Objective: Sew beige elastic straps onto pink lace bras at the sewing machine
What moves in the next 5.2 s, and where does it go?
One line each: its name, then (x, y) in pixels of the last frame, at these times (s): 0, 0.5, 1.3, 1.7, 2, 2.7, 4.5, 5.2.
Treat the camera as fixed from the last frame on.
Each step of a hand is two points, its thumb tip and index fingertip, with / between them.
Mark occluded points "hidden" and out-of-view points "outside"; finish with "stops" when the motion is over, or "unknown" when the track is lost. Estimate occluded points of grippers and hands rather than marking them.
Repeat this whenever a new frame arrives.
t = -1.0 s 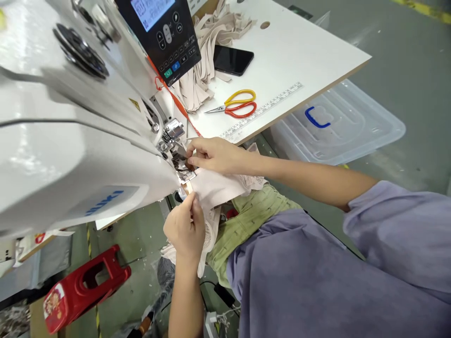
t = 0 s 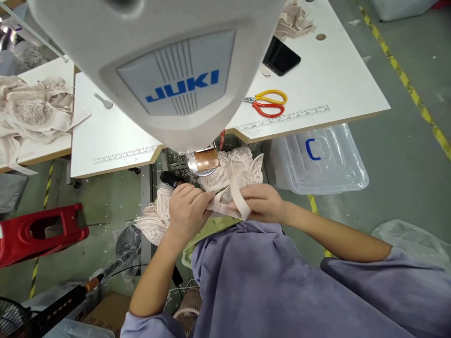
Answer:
pink lace bra: (229, 186) (220, 193) (247, 207) (253, 218) (239, 225) (235, 208) (220, 192) (221, 187)
beige elastic strap: hidden hidden (228, 62) (237, 193) (233, 182) (239, 178) hidden hidden
left hand: (213, 197)/(214, 199) (180, 184)/(181, 196) (235, 194)/(231, 206) (236, 207)/(230, 202) (233, 200)/(222, 214) (222, 195)/(217, 208) (205, 172)/(214, 166) (204, 161)/(212, 156)

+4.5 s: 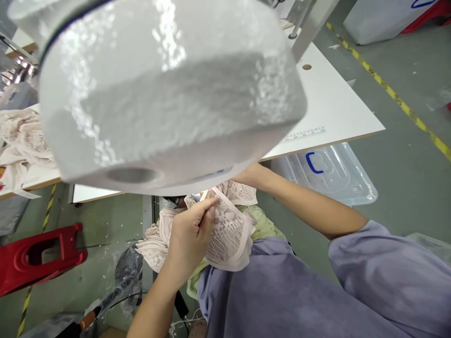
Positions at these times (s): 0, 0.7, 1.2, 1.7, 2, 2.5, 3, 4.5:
pink lace bra: (227, 230) (227, 224) (230, 223) (232, 217) (231, 212) (233, 211) (234, 203) (229, 203)
left hand: (210, 208)/(218, 200) (208, 197)/(216, 190) (208, 195)/(215, 189) (204, 202)/(210, 193) (208, 204)/(213, 195) (209, 207)/(210, 193) (232, 210)/(221, 187) (203, 197)/(192, 183)
right hand: (206, 163)/(211, 165) (207, 161)/(209, 163) (210, 162)/(210, 165) (207, 162)/(210, 158) (207, 163)/(210, 159) (209, 162)/(213, 161) (211, 163)/(211, 163) (220, 163)/(219, 159)

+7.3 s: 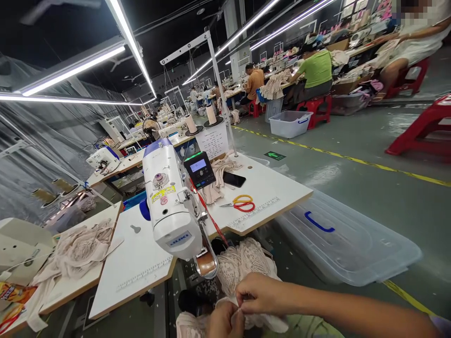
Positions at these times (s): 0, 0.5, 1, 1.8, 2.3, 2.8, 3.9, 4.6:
pink lace bra: (243, 315) (224, 302) (217, 298) (213, 296) (213, 297) (215, 300) (218, 291) (219, 285)
beige elastic strap: hidden hidden hidden hidden hidden hidden (235, 291) (237, 278)
left hand: (241, 307)/(239, 318) (228, 292)/(242, 290) (233, 303)/(235, 317) (221, 289)/(220, 285) unknown
right hand: (244, 310)/(241, 311) (226, 288)/(228, 293) (235, 312)/(231, 308) (226, 289)/(224, 292) (232, 301)/(227, 297) (231, 297)/(227, 291) (239, 292)/(234, 290) (233, 285)/(232, 288)

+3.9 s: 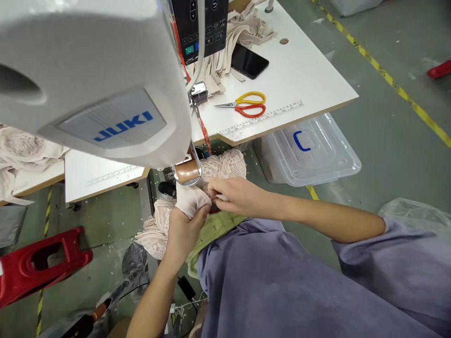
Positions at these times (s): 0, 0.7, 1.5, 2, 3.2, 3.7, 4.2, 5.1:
pink lace bra: (193, 199) (195, 193) (175, 198) (174, 185) (184, 179) (189, 178) (194, 174) (185, 176)
beige elastic strap: (214, 199) (219, 188) (198, 175) hidden hidden hidden hidden hidden
left hand: (209, 204)/(210, 204) (211, 193)/(207, 192) (151, 242)/(152, 187) (187, 195)/(188, 176) (187, 190)/(189, 172) (191, 183)/(183, 166) (193, 183)/(183, 163) (196, 187)/(172, 164)
right hand: (218, 199)/(212, 198) (212, 194)/(210, 195) (190, 188)/(190, 189) (191, 168)/(196, 172) (193, 151)/(187, 142) unknown

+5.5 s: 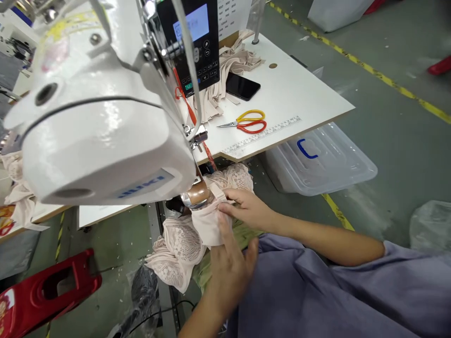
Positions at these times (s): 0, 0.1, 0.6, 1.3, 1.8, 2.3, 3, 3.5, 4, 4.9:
pink lace bra: (211, 221) (222, 215) (219, 226) (213, 218) (224, 213) (209, 221) (209, 219) (202, 221) (205, 221) (216, 224)
beige elastic strap: (216, 191) (226, 187) (218, 201) (209, 219) hidden hidden (199, 219) hidden hidden (214, 230)
red and yellow scissors: (245, 123) (245, 123) (245, 123) (245, 123) (242, 121) (261, 204) (236, 222) (230, 224) (225, 226) (232, 127)
left hand: (245, 238)/(217, 214) (242, 247)/(221, 220) (217, 216)/(223, 230) (216, 221)/(220, 232) (214, 214)/(215, 222) (200, 219)/(205, 222) (200, 220)/(204, 225) (190, 218)/(195, 224) (195, 220)/(201, 226) (216, 221)/(221, 233)
right hand: (218, 205)/(223, 207) (225, 203)/(228, 209) (222, 218)/(224, 220) (219, 222)/(219, 218) (244, 133)/(237, 130) (259, 206)/(253, 194) (239, 224)/(232, 217) (234, 231)/(227, 216) (227, 232)/(221, 219) (227, 224)/(216, 216)

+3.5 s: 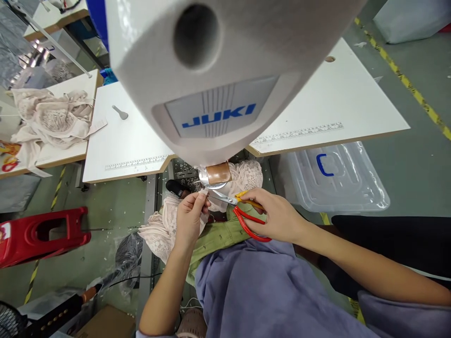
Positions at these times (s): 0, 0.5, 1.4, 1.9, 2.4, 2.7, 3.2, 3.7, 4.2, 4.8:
pink lace bra: (217, 199) (218, 200) (232, 206) (269, 197) (222, 201) (215, 184) (216, 183) (219, 182) stops
beige elastic strap: hidden hidden (229, 211) (273, 195) (243, 164) (197, 200) (190, 191) stops
red and yellow scissors: (243, 210) (237, 211) (275, 107) stops
left hand: (206, 193)/(207, 201) (210, 197)/(212, 205) (235, 202)/(235, 215) unknown
right hand: (246, 218)/(242, 202) (237, 218)/(234, 204) (243, 208)/(232, 198) (269, 169)/(269, 180) (238, 180)/(238, 186) (228, 157)/(226, 152) (219, 140)/(220, 145) (218, 137)/(220, 144) (226, 137)/(223, 137) (236, 143)/(234, 146)

